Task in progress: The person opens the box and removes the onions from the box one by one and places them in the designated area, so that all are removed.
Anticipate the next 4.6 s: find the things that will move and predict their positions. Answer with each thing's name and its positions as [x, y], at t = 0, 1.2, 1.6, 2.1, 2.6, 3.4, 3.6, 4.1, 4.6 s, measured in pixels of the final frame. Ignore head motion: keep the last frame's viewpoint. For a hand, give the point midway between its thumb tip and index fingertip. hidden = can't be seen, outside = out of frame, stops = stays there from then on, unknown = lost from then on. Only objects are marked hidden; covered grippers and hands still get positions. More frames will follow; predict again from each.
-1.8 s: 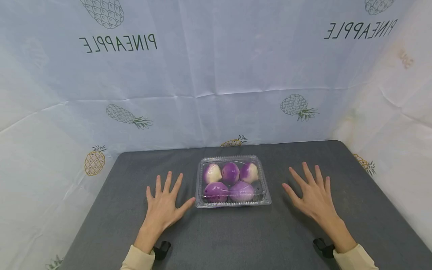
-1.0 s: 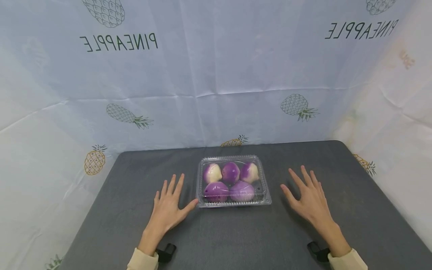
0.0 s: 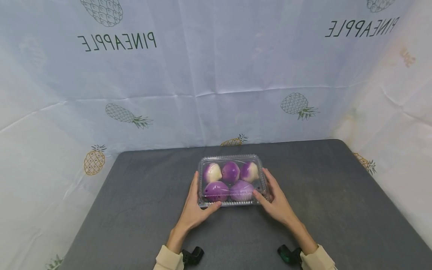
right hand: [260, 181] [253, 189] [253, 189] [252, 189] [254, 188] [258, 187] [259, 187] [260, 187] [263, 186]

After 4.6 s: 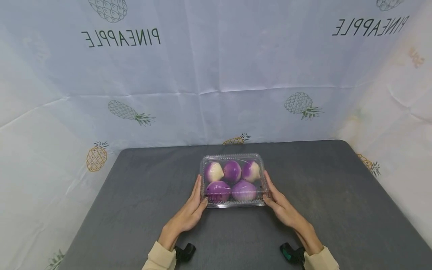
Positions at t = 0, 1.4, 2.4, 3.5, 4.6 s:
clear plastic clamshell box: [234, 180] [236, 186] [236, 187] [236, 192] [237, 197]
left hand: [203, 188] [201, 193] [208, 192] [210, 201] [210, 206]
right hand: [265, 186] [264, 204] [267, 199] [272, 189] [276, 167]

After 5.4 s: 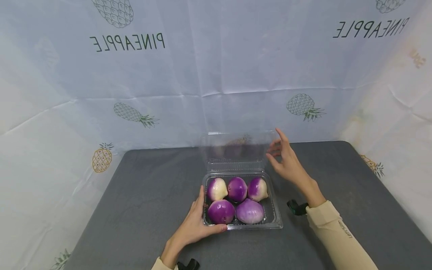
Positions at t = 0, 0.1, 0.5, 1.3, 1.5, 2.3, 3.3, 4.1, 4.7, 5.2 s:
right hand: [273, 143] [271, 142] [267, 142] [265, 153] [264, 157] [265, 164] [257, 181] [255, 189] stops

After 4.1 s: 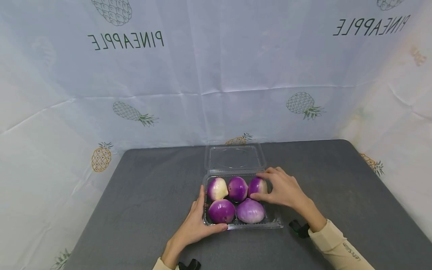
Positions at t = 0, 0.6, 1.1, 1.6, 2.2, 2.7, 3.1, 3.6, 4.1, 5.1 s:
dark purple and white onion: [258, 188] [257, 188] [258, 185] [258, 179] [266, 175] [268, 176] [276, 173] [287, 172] [292, 174] [292, 174]
right hand: [255, 188] [254, 188] [256, 186] [258, 181] [266, 177] [269, 178] [278, 175] [289, 174] [294, 176] [295, 177]

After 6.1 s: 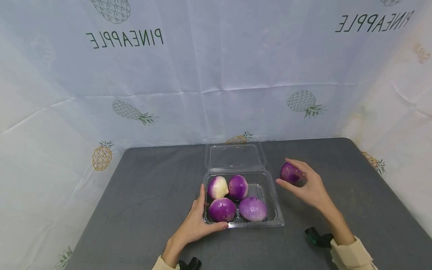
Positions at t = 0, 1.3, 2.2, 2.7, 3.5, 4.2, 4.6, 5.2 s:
large light purple onion: [252, 209] [252, 209] [253, 209] [252, 208] [255, 205] [255, 201] [256, 198] [261, 190]
right hand: [283, 173] [251, 201] [248, 211] [248, 212] [247, 209] [249, 204] [252, 200] [258, 192]

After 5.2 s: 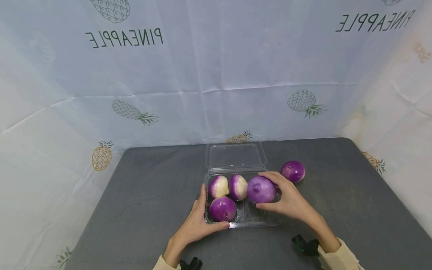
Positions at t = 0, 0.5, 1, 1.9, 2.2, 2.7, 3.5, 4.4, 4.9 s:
large light purple onion: [261, 191] [268, 184] [275, 181] [288, 173] [290, 172] [294, 171] [319, 168] [321, 171] [319, 172]
right hand: [258, 192] [266, 185] [274, 182] [288, 174] [290, 173] [294, 172] [324, 167] [324, 171] [320, 172]

